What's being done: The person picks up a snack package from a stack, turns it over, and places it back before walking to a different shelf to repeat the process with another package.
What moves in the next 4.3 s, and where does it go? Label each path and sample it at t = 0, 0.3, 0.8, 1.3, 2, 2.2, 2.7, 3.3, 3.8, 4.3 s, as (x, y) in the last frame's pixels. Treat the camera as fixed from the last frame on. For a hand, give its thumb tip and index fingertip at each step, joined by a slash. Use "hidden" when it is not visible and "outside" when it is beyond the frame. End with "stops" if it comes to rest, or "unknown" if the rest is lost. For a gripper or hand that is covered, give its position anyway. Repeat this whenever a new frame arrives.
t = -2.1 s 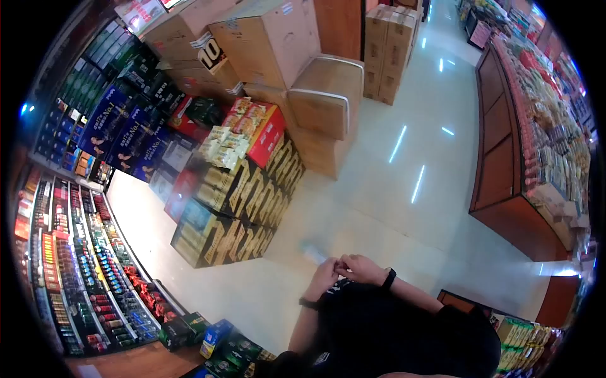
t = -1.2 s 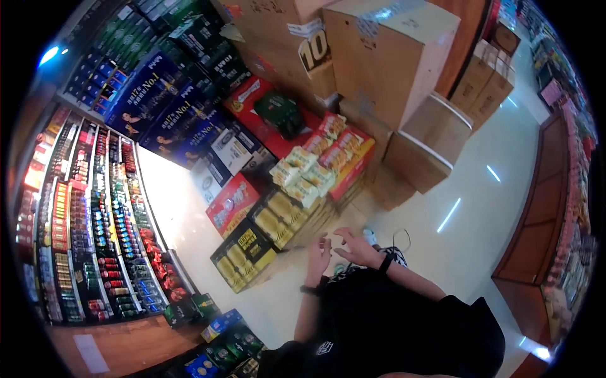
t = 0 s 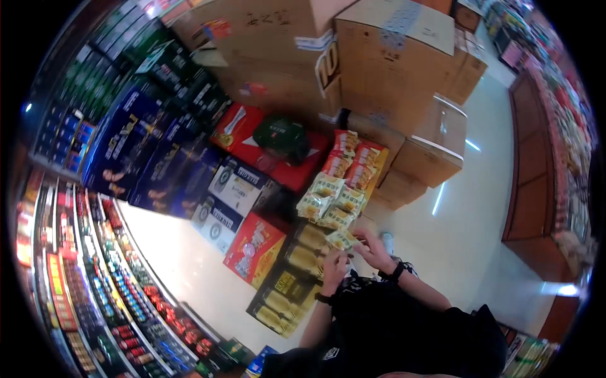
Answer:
pale green and white snack packet: (343, 240) (369, 265) (434, 286) (476, 324) (472, 369) (473, 376) outside outside outside outside
left hand: (343, 251)/(348, 254) (362, 271)/(361, 274) (432, 283)/(428, 282) (480, 323)/(483, 316) (481, 365)/(479, 363) (482, 372)/(481, 371) outside outside outside outside
right hand: (354, 246)/(355, 229) (378, 254)/(381, 238) (443, 292)/(448, 280) (488, 332)/(483, 334) outside outside outside outside outside outside

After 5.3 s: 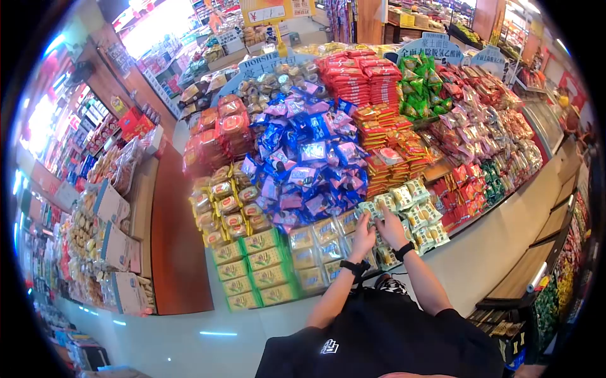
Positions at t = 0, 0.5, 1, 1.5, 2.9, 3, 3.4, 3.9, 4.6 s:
left hand: (372, 224)/(367, 210) (373, 224)/(367, 209) (374, 221)/(372, 209) (379, 220)/(381, 205) (380, 212)/(378, 204) (380, 212)/(379, 204) (381, 212)/(376, 202) (402, 224)/(398, 216) (425, 250)/(424, 244)
right hand: (376, 218)/(381, 201) (376, 218)/(385, 198) (381, 218)/(389, 201) (389, 216)/(390, 202) (388, 219)/(392, 201) (388, 219)/(392, 201) (393, 226)/(396, 204) (414, 238)/(411, 223) (431, 258)/(428, 251)

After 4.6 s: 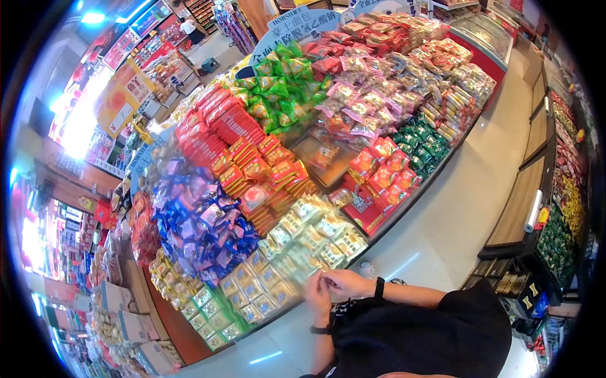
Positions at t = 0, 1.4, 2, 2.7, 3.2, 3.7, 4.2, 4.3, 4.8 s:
left hand: (323, 276)/(321, 270) (361, 332)/(362, 324) (366, 331)/(362, 326) (368, 341)/(363, 337) (359, 367)/(353, 364) outside outside outside outside
right hand: (328, 285)/(324, 278) (367, 337)/(362, 331) (371, 334)/(365, 331) (373, 339)/(366, 339) (362, 371)/(356, 371) outside outside outside outside

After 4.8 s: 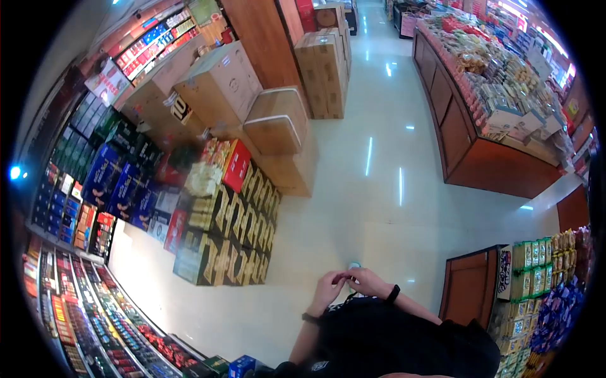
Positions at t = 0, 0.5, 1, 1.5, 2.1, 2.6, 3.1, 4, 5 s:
pale green and white snack packet: (206, 186) (206, 186) (206, 186) (206, 186) (206, 186) (207, 181) (209, 172) (245, 180) (312, 226)
left hand: (345, 275)/(345, 270) (337, 238)/(335, 234) (307, 217)/(307, 214) (248, 198)/(249, 196) (234, 195)/(230, 190) (213, 181)/(209, 184) (211, 176)/(210, 179) (245, 195)/(249, 193) (310, 221)/(314, 222)
right hand: (349, 279)/(344, 274) (340, 239)/(337, 237) (308, 216)/(306, 214) (259, 200)/(259, 199) (246, 189)/(247, 188) (217, 171)/(216, 164) (213, 172)/(216, 169) (252, 182)/(257, 178) (322, 223)/(324, 231)

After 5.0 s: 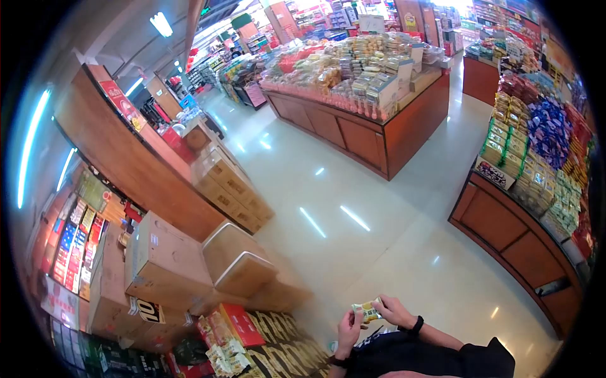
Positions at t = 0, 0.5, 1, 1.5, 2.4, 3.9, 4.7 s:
pale green and white snack packet: (367, 311) (389, 308) (399, 314) (401, 311) (397, 315) (401, 314) (402, 312)
left hand: (360, 310)/(361, 308) (381, 307)/(381, 304) (391, 312)/(391, 308) (390, 309)/(392, 307) (384, 310)/(390, 309) (387, 311)/(393, 309) (389, 308)/(395, 306)
right hand: (373, 302)/(377, 305) (397, 297)/(399, 303) (409, 302)/(407, 308) (411, 300)/(413, 307) (407, 303)/(407, 310) stops

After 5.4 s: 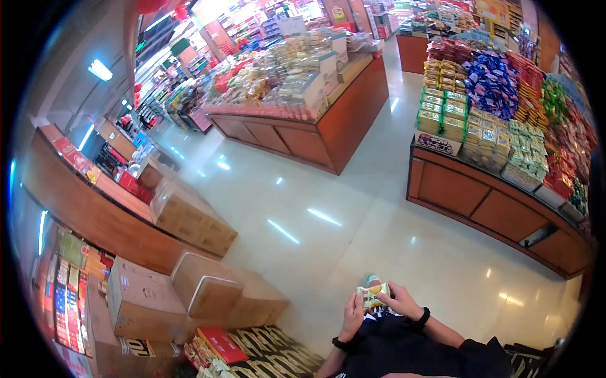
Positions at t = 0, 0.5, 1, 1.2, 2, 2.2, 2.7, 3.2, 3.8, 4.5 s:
pale green and white snack packet: (374, 296) (399, 267) (417, 222) (420, 206) (460, 172) (473, 167) (496, 136) (515, 137) stops
left hand: (360, 292)/(367, 291) (385, 261)/(393, 261) (404, 217)/(410, 220) (407, 200)/(414, 203) (451, 165)/(455, 172) (465, 162)/(467, 168) (491, 135)/(490, 136) (512, 141)/(508, 136) (515, 141)/(513, 133) (515, 143)/(515, 134)
right hand: (378, 293)/(379, 288) (404, 263)/(405, 264) (425, 216)/(421, 218) (428, 201)/(424, 205) (468, 168)/(466, 170) (479, 165)/(479, 165) (500, 140)/(502, 137) (517, 140)/(521, 136) (518, 146)/(522, 140) (522, 147)/(523, 138)

